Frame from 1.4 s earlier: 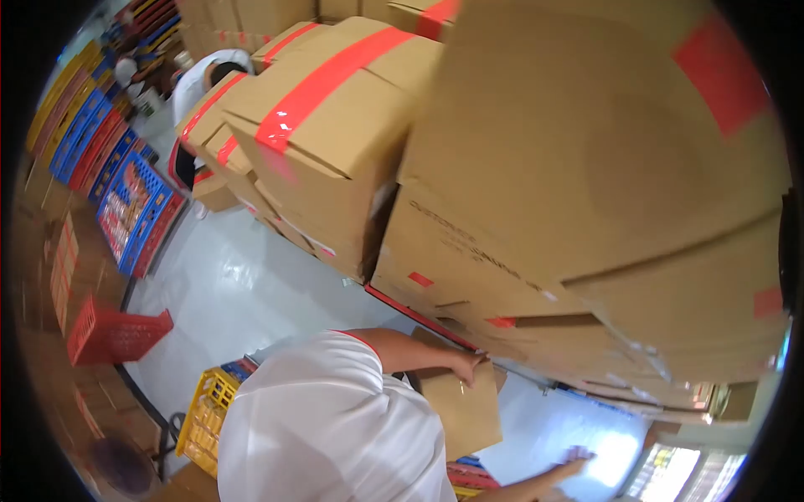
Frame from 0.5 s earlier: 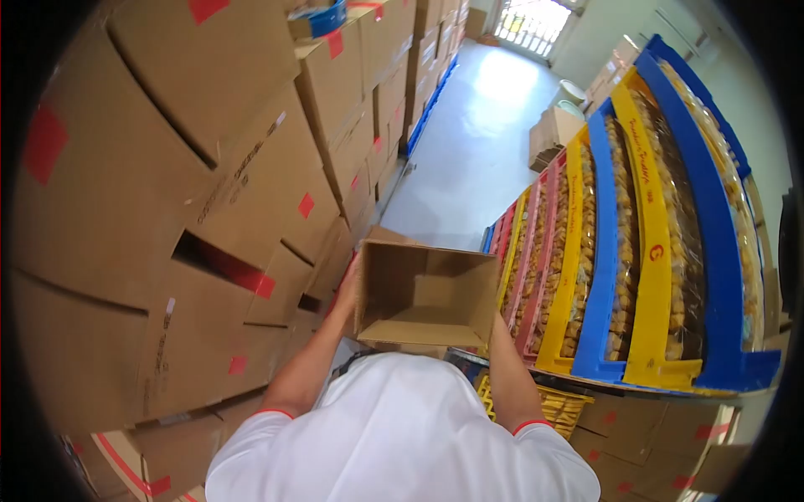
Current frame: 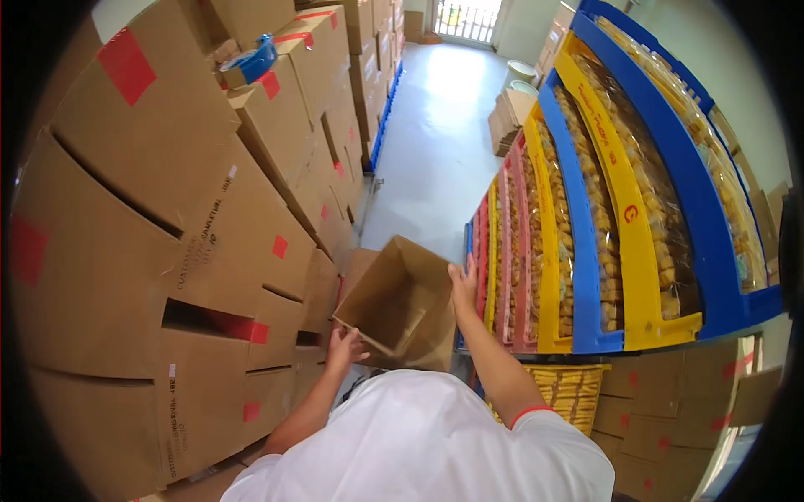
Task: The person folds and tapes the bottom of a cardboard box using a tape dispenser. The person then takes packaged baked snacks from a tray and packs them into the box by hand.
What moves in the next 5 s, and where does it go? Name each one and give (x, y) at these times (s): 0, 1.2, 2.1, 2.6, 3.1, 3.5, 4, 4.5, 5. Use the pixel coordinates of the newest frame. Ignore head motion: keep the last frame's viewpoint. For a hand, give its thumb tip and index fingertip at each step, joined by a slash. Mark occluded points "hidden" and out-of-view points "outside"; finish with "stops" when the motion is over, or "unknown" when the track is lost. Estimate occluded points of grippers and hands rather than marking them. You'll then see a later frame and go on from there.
open cardboard box: (400, 305) (415, 324) (392, 303) (404, 319) (413, 316) (414, 299) (400, 304) (411, 321) (460, 375)
left hand: (359, 334)/(343, 321) (377, 317)/(365, 308) (346, 304)/(346, 287) (377, 340)/(366, 342) (374, 281)/(388, 264) (377, 259)/(387, 250) (399, 277)/(403, 257) (482, 405)/(496, 394) (504, 454)/(516, 444)
right hand: (451, 264)/(470, 254) (444, 312)/(455, 297) (456, 292)/(453, 281) (453, 291)/(459, 274) (462, 342)/(463, 333) (453, 332)/(453, 327) (426, 360)/(436, 356) (470, 460)/(476, 458) (478, 474)/(481, 472)

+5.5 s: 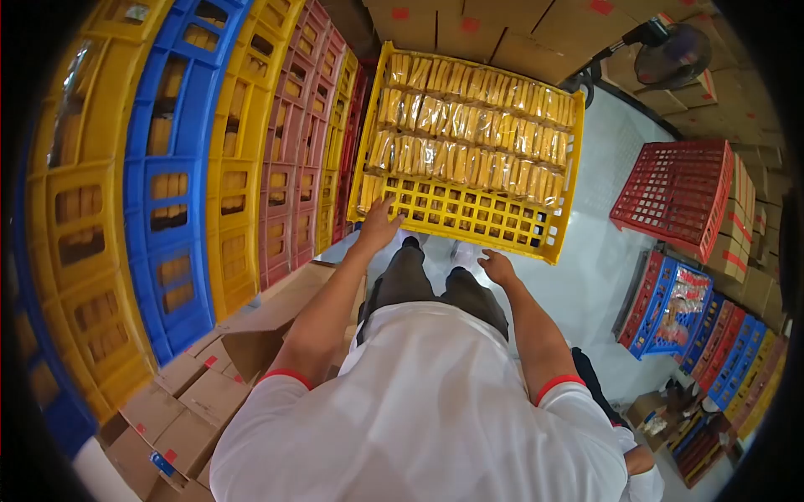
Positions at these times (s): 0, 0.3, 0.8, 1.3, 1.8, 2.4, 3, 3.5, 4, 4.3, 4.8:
bunch of wrapped snack packs: (404, 154) (404, 154) (403, 155) (403, 157) (403, 157) (410, 188) (301, 366) (253, 378) (297, 366) (316, 342) (328, 332)
left hand: (402, 219)/(392, 196) (390, 179)/(379, 157) (393, 158)/(369, 138) (395, 152)/(370, 138) (394, 154)/(375, 143) (339, 220)/(346, 197) (272, 438)/(271, 406) (256, 412)/(254, 405) (291, 398)/(278, 377) (304, 366)/(303, 345) (312, 344)/(316, 340)
right hand: (477, 261)/(482, 252) (447, 237)/(454, 229) (411, 171)/(419, 171) (420, 172)/(421, 173) (414, 153)/(426, 156) (457, 223)/(464, 173) (342, 363)/(304, 331) (251, 372)/(216, 360) (282, 358)/(269, 357) (300, 334)/(298, 332) (321, 331)/(321, 324)

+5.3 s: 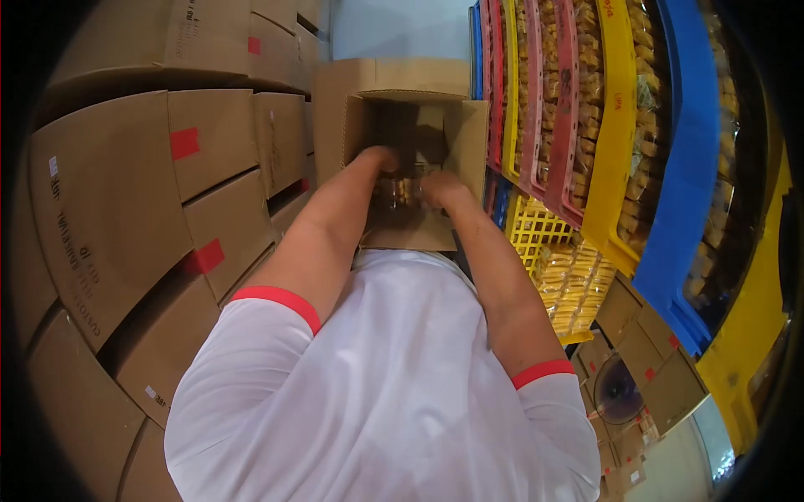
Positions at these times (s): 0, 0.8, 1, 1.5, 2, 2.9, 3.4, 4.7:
open cardboard box: (415, 163) (415, 163) (415, 163) (415, 163) (415, 163) (415, 163) (415, 163) (373, 168)
left hand: (394, 168)/(395, 167) (410, 177)/(410, 174) (410, 184)/(409, 182) (417, 179)/(414, 179) (408, 194)/(408, 186) (392, 189)/(394, 178) (377, 194)/(374, 185) (399, 203)/(396, 190)
right hand: (432, 199)/(431, 195) (427, 190)/(424, 187) (424, 197)/(420, 183) (429, 227)/(417, 200) (431, 218)/(433, 214) (415, 215)/(412, 198) (404, 212)/(403, 206) (425, 185)/(434, 183)

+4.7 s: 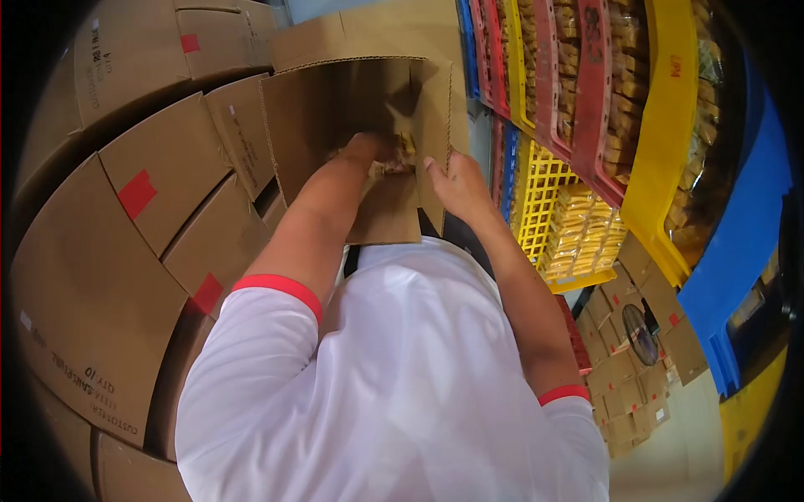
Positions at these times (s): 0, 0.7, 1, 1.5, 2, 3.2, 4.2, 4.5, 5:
open cardboard box: (362, 144) (370, 129) (367, 129) (372, 121) stops
bunch of wrapped snack packs: (389, 157) (407, 150) (394, 151) stops
bunch of wrapped snack packs: hidden hidden hidden (573, 215) (573, 215) (570, 208) (590, 345) (460, 333) (346, 96)
left hand: (400, 172)/(394, 156) (424, 122)/(426, 145) (410, 97)/(401, 105) (476, 200)/(467, 211) (546, 297)/(554, 281) (591, 205)/(583, 182) (565, 397)/(580, 365) (346, 401)/(358, 353) (299, 130)/(278, 119)
right hand: (428, 162)/(438, 155) (446, 131)/(456, 113) (441, 127)/(455, 104) (531, 251)/(541, 227) (526, 274)/(526, 269) (587, 227)/(575, 228) (590, 365)/(611, 332) (516, 368)/(572, 313) (392, 105)/(418, 53)

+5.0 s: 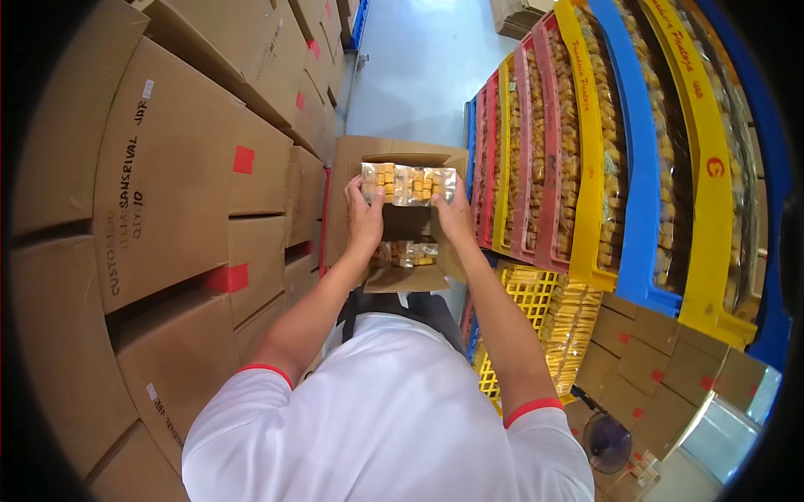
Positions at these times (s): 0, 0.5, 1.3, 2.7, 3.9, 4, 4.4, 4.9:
left hand: (381, 189)/(365, 179) (405, 201)/(375, 173) (399, 192)/(408, 191) (397, 184)/(407, 194) (401, 185)/(411, 192) (397, 181)/(404, 190) (405, 170)/(409, 180) (394, 186)/(393, 185)
right hand: (436, 195)/(456, 171) (425, 188)/(445, 167) (410, 200)/(424, 188) (431, 218)/(427, 216) (424, 182)/(419, 184) (422, 183)/(418, 185) (417, 200)/(424, 172) (412, 201)/(420, 172)

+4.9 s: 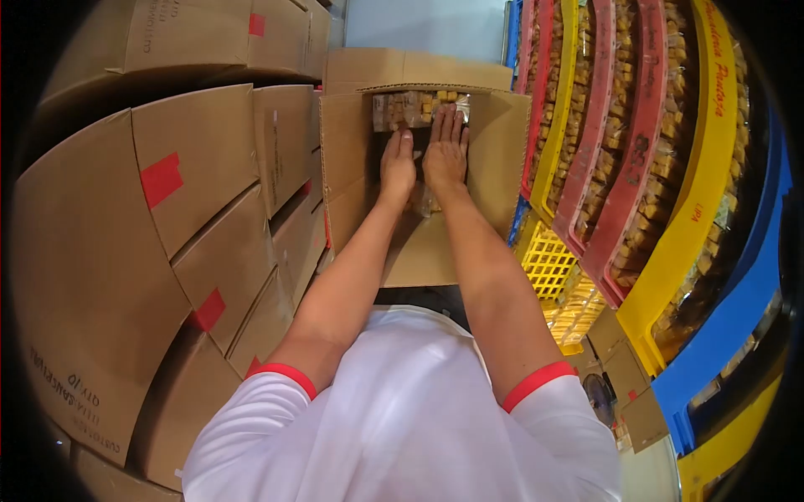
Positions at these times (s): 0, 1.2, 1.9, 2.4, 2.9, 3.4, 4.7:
bunch of wrapped snack packs: hidden hidden (539, 327) (539, 327) (539, 327) (544, 321) (516, 324)
left hand: (405, 132)/(404, 125) (427, 188)/(420, 177) (539, 336)/(542, 329) (527, 386)/(530, 378) (536, 344)/(537, 333) (552, 316)/(559, 296) (516, 328)/(530, 305)
right hand: (432, 145)/(445, 106) (496, 210)/(501, 177) (476, 325)/(479, 319) (492, 353)/(490, 349) (529, 345)/(533, 345) (534, 332)/(533, 337) (517, 339)/(513, 334)

